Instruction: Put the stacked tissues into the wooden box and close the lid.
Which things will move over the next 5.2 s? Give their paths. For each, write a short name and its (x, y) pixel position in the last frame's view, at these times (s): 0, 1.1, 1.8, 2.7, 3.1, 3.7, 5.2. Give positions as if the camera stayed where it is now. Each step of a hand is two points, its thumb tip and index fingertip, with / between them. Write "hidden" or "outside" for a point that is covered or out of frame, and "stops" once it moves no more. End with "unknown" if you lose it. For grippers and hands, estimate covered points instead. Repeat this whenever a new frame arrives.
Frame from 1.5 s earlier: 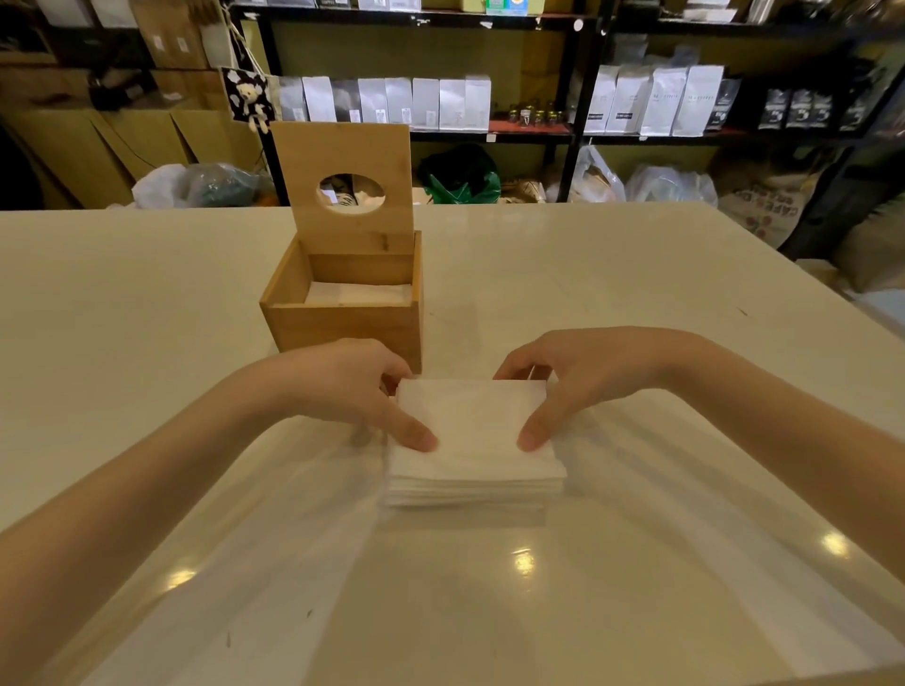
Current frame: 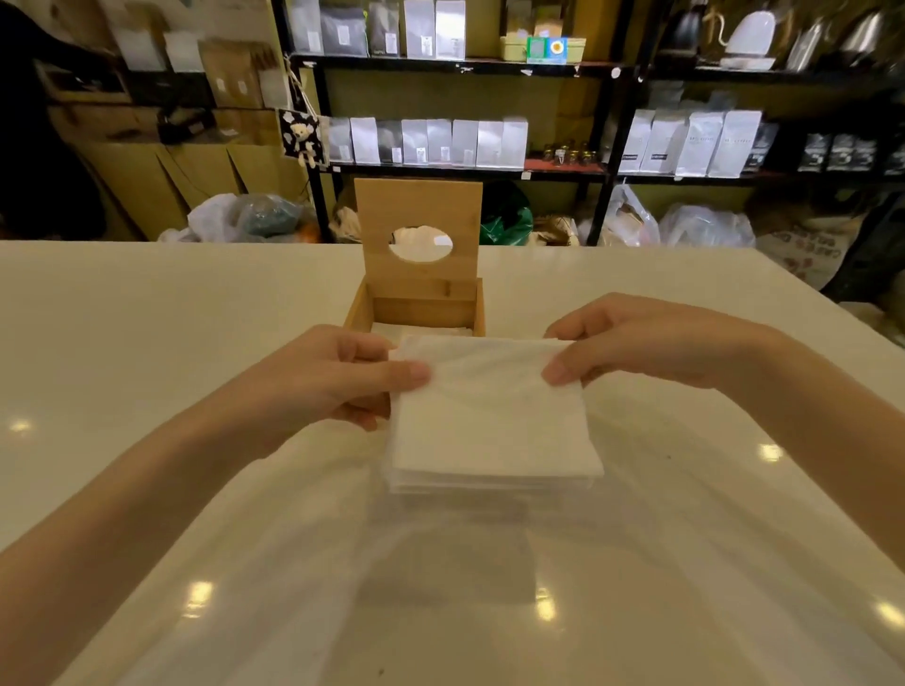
stack of white tissues: (492, 410) (415, 298) (421, 334) (404, 315) (412, 338) (411, 336) (420, 346)
left hand: (439, 383)/(438, 387) (389, 281)/(382, 292) (396, 318)/(375, 323) (391, 342)/(405, 312) (389, 373)/(390, 311) (389, 353)/(382, 318) (408, 379)/(414, 323)
right hand: (537, 393)/(532, 394) (456, 276)/(469, 272) (451, 310)/(476, 314) (449, 337)/(433, 296) (459, 374)/(468, 329) (453, 343)/(457, 300) (434, 376)/(420, 324)

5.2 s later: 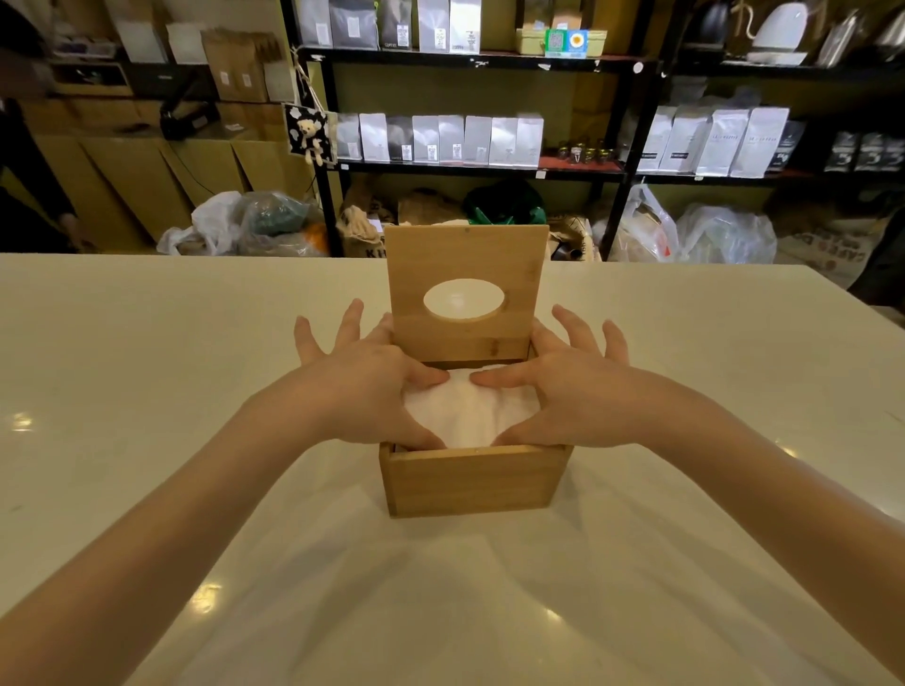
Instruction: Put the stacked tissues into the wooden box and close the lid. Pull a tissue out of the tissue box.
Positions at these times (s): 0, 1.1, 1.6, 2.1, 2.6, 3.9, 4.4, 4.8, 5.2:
wooden box lid with oval hole: (464, 296) (464, 296) (464, 296) (466, 301) (464, 311) (472, 399) stops
left hand: (450, 440)/(452, 365) (410, 415)/(403, 400) (409, 424)/(402, 403) (427, 274)/(412, 157) (417, 271)/(435, 224) (435, 462)/(435, 410) (481, 459)/(418, 344) (474, 461)/(420, 342) (466, 458)/(416, 342)
right hand: (482, 438)/(460, 368) (506, 425)/(501, 367) (518, 435)/(521, 395) (530, 259)/(556, 169) (538, 258)/(519, 234) (534, 457)/(523, 423) (481, 367)/(466, 361) (442, 393)/(435, 397) (433, 395)/(438, 404)

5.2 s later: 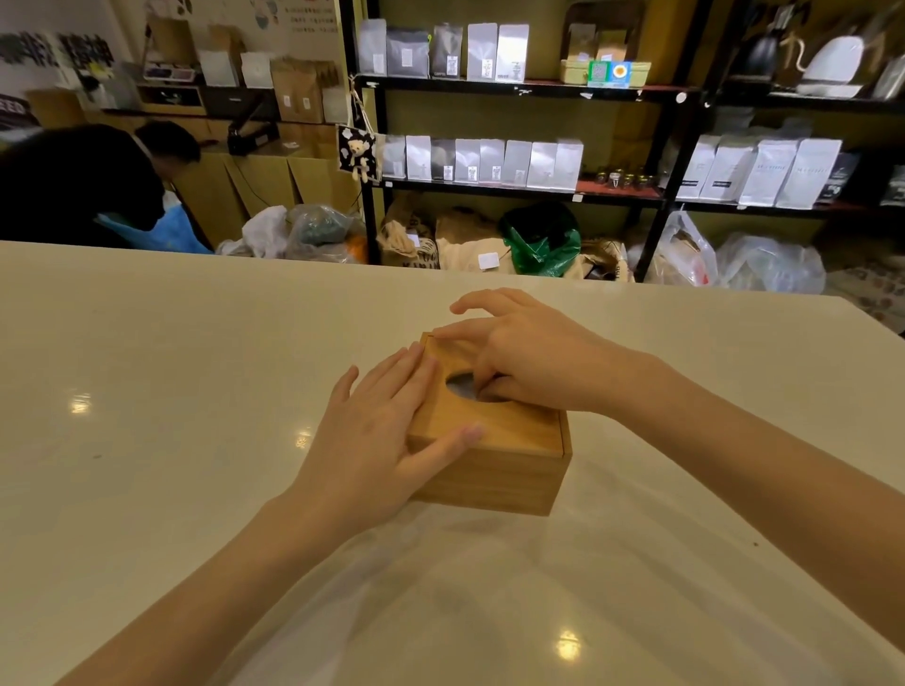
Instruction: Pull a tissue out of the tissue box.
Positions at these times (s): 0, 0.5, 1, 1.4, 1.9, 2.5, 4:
single white tissue: (474, 390) (485, 380) (481, 376) (488, 365) (489, 368) (499, 354) (493, 341)
left hand: (477, 430)/(442, 337) (479, 430)/(441, 340) (485, 414)/(459, 346) (502, 387)/(481, 341) (505, 412)/(490, 349) (504, 403)/(517, 363) (473, 320)/(470, 294)
right hand: (454, 384)/(458, 395) (476, 352)/(474, 356) (482, 371)/(481, 361) (492, 341)/(477, 340) (491, 333)/(483, 336) (498, 357)/(492, 337) (531, 333)/(526, 303)

